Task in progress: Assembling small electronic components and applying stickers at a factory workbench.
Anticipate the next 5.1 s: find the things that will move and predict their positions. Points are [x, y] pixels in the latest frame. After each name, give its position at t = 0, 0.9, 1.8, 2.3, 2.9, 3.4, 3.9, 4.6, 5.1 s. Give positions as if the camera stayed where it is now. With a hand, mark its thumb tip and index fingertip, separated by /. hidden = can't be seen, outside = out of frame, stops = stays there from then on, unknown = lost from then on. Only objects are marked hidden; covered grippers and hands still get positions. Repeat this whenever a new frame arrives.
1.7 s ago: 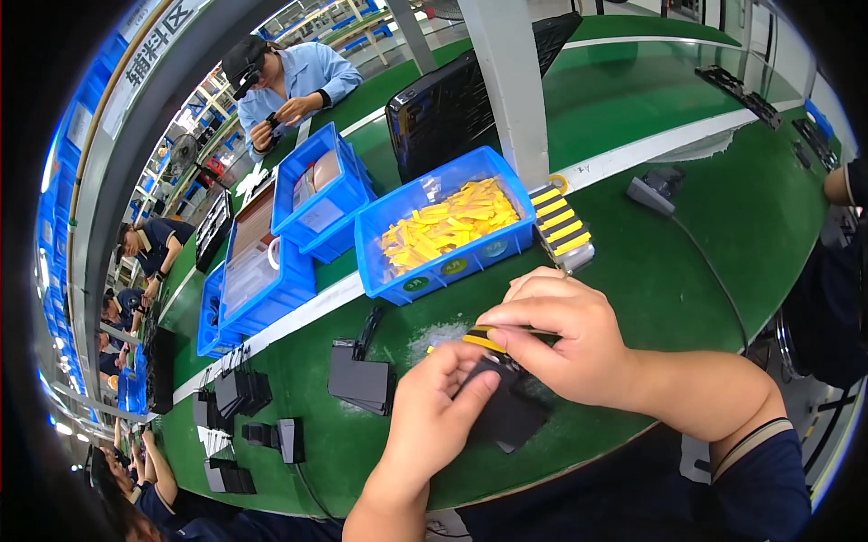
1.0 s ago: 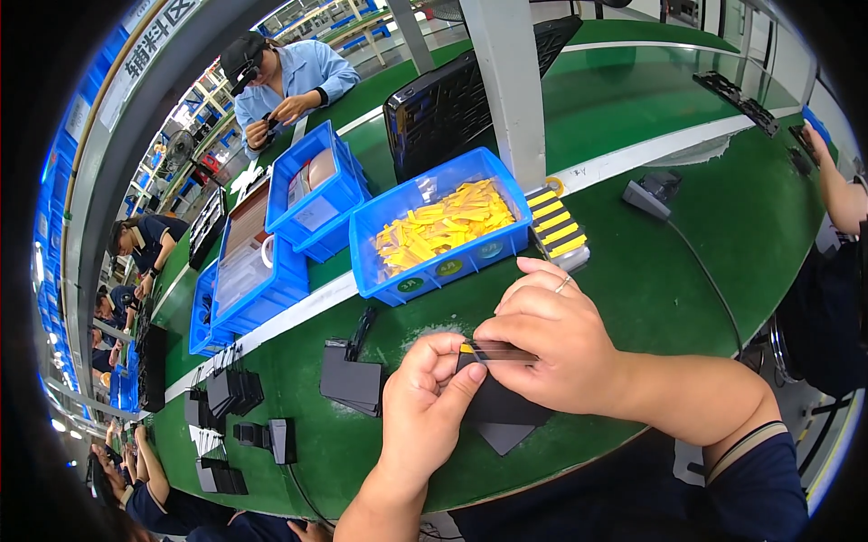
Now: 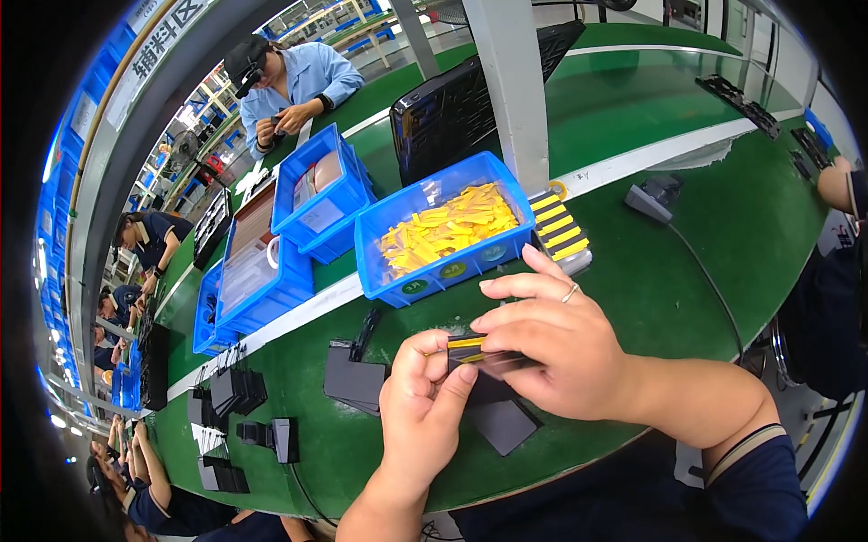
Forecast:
black L-shaped battery: [488, 369] [492, 369] [485, 369] [348, 375] stops
black L-shaped battery: [505, 424] [505, 424] [505, 424] [505, 424] [505, 424] [516, 406] [511, 394] [498, 385] [478, 366]
sheet of yellow and black stickers: [495, 355] [500, 356] [508, 330] [507, 317] [506, 308] [499, 328] [506, 339] [485, 328] [492, 362]
left hand: [466, 364]/[452, 331] [473, 371]/[458, 333] [476, 366]/[460, 335] [324, 341]/[311, 324] [440, 350]/[439, 328] [527, 433]/[490, 355] [485, 370]/[471, 344] [475, 368]/[463, 336] [468, 364]/[458, 334]
right hand: [497, 368]/[501, 356] [501, 357]/[499, 338] [495, 344]/[499, 327] [492, 350]/[502, 335] [490, 325]/[487, 314] [493, 330]/[482, 319] [498, 343]/[489, 334] [497, 344]/[502, 331] [502, 358]/[503, 350]

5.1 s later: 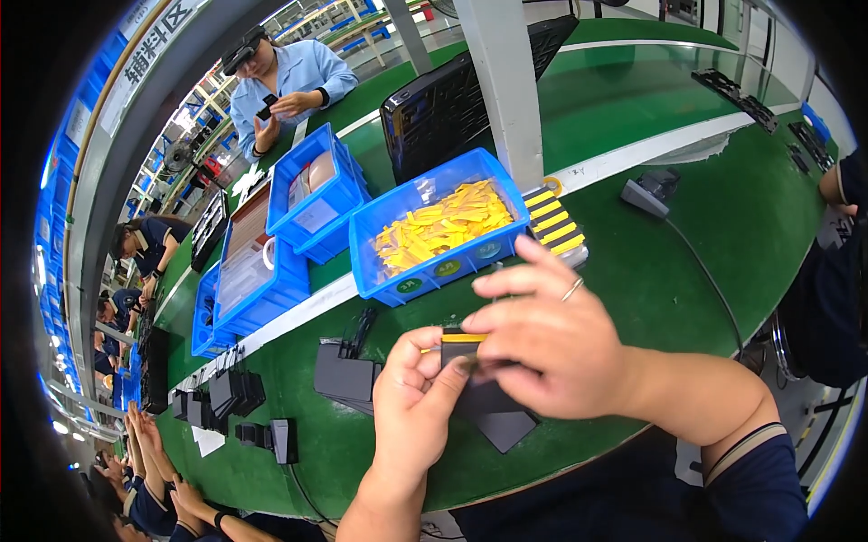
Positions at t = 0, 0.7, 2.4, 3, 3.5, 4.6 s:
black L-shaped battery: [472, 366] [486, 373] [340, 370] stops
black L-shaped battery: [502, 423] [502, 423] [502, 423] [504, 399] [503, 386] [497, 379]
sheet of yellow and black stickers: [488, 360] [491, 316] [492, 314] [486, 329] [487, 333] [478, 332]
left hand: [464, 363]/[454, 333] [457, 359]/[446, 325] [428, 348]/[421, 326] [511, 401]/[477, 343] [472, 361]/[466, 340] [466, 361]/[461, 332]
right hand: [498, 356]/[499, 349] [496, 328]/[499, 311] [491, 322]/[489, 311] [490, 331]/[481, 321] [500, 338]/[488, 329] [501, 336]/[497, 327]

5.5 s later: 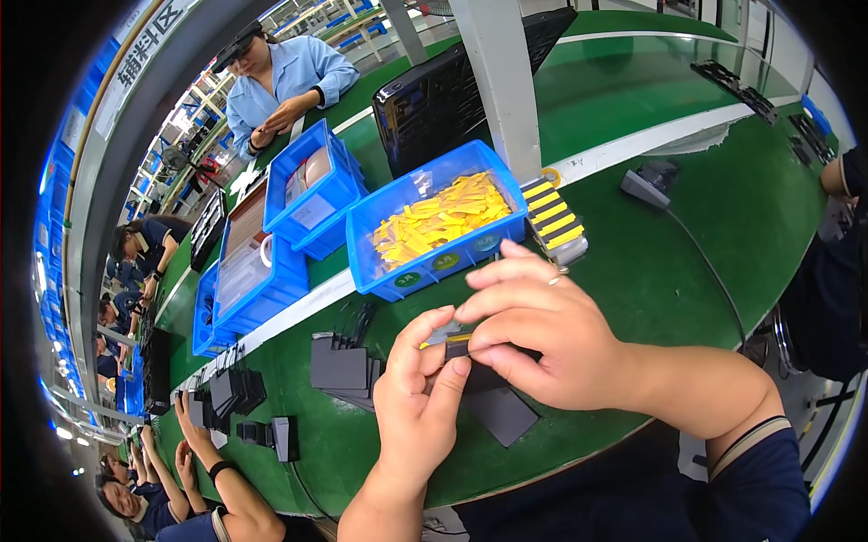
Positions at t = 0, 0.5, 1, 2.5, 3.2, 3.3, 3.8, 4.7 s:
black L-shaped battery: [475, 366] [488, 365] [483, 360] [341, 364] stops
black L-shaped battery: [503, 413] [503, 413] [503, 413] [514, 405] [500, 388] [502, 387] [493, 382] [479, 367]
sheet of yellow and black stickers: [472, 341] [490, 330] [485, 320] [479, 318] [479, 332] [481, 331] [475, 329] [460, 336]
left hand: [463, 356]/[447, 321] [455, 353]/[447, 321] [468, 358]/[453, 325] [529, 420]/[489, 349] [474, 361]/[461, 343] [475, 360]/[463, 341] [469, 362]/[460, 333] [466, 358]/[449, 323]
right hand: [484, 358]/[488, 352] [499, 313]/[501, 306] [492, 325]/[499, 317] [493, 319]/[488, 313] [488, 338]/[484, 329] [489, 335]/[488, 328] [487, 338]/[492, 327] [484, 352]/[489, 346]

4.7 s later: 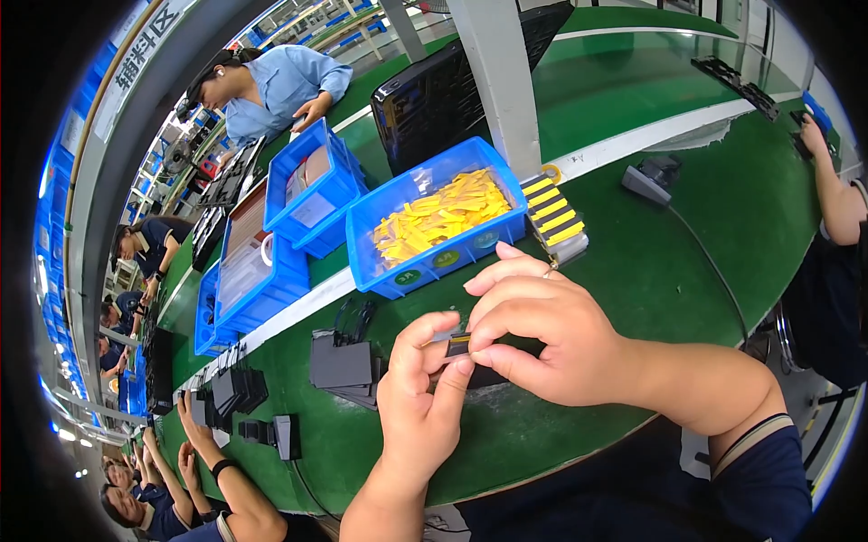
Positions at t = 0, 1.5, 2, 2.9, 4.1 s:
black L-shaped battery: [477, 366] [338, 362] stops
small blue bin with label: [313, 183] [313, 183] [313, 183] [266, 164] [254, 201]
left hand: [464, 357]/[447, 322] [461, 363]/[452, 325] [432, 341]/[425, 320] [265, 222]/[256, 207] [319, 230]/[319, 191]
right hand: [483, 351]/[487, 345] [481, 353]/[491, 347] [476, 337]/[484, 322] [674, 250]/[674, 239] [768, 198]/[766, 199]

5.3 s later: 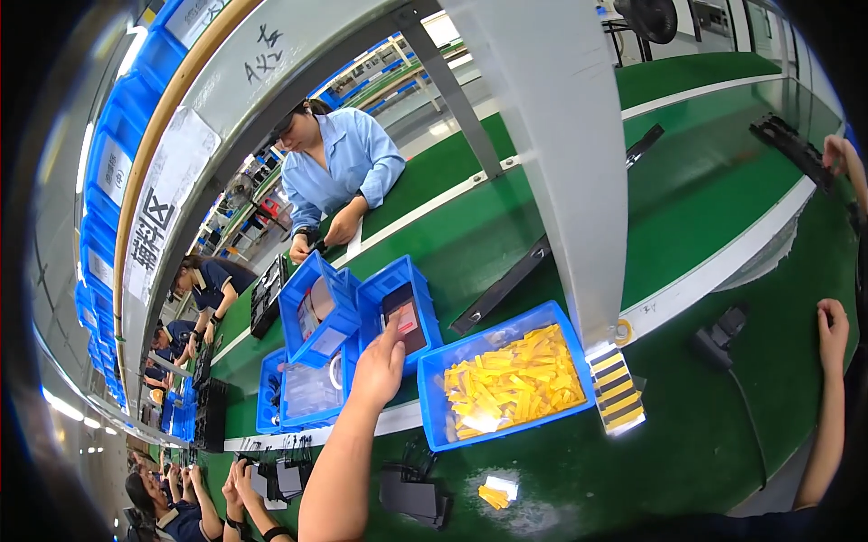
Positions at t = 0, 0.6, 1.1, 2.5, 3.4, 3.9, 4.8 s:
small blue bin with label: [319, 312] [367, 287] [353, 308] hidden [376, 331] stops
stack of black batteries with flex cables: hidden hidden hidden [856, 211] [832, 252] [802, 396] [579, 531]
left hand: [397, 348]/[392, 315] [364, 340]/[355, 331] [356, 357]/[351, 340] [586, 532]/[600, 506] [650, 519]/[672, 480] [701, 477]/[715, 430] [568, 536]/[562, 489]
right hand: [823, 312]/[823, 308] [820, 314]/[820, 311] [812, 299]/[811, 295] [844, 219]/[853, 213] [832, 275]/[840, 249] [795, 416]/[800, 380] [604, 539]/[608, 500]

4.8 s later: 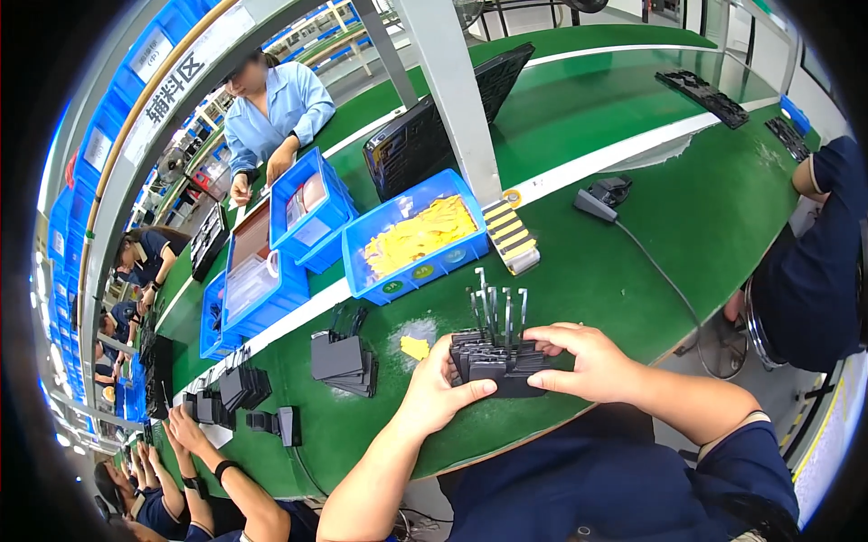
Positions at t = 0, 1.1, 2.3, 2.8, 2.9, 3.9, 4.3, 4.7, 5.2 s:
stack of black batteries with flex cables: [499, 366] [484, 378] [499, 380] stops
black wrist camera with strap: [279, 424] [279, 424] [409, 441] [417, 469] [416, 469] [429, 474] [421, 474] hidden hidden
left hand: [495, 388]/[479, 342] [269, 437]/[268, 430] [361, 474]/[307, 419] [335, 372]/[229, 357] [319, 362]/[221, 349] [313, 337]/[290, 312] [350, 337]/[327, 314] [433, 355]/[432, 331] [561, 338]/[572, 310]
right hand: [532, 386]/[525, 346] [526, 388]/[514, 372] [404, 495]/[389, 456] [415, 521]/[399, 483] [415, 524]/[398, 487] [423, 522]/[414, 486] [434, 505]/[422, 460] [602, 201]/[617, 209] [587, 173]/[591, 180]

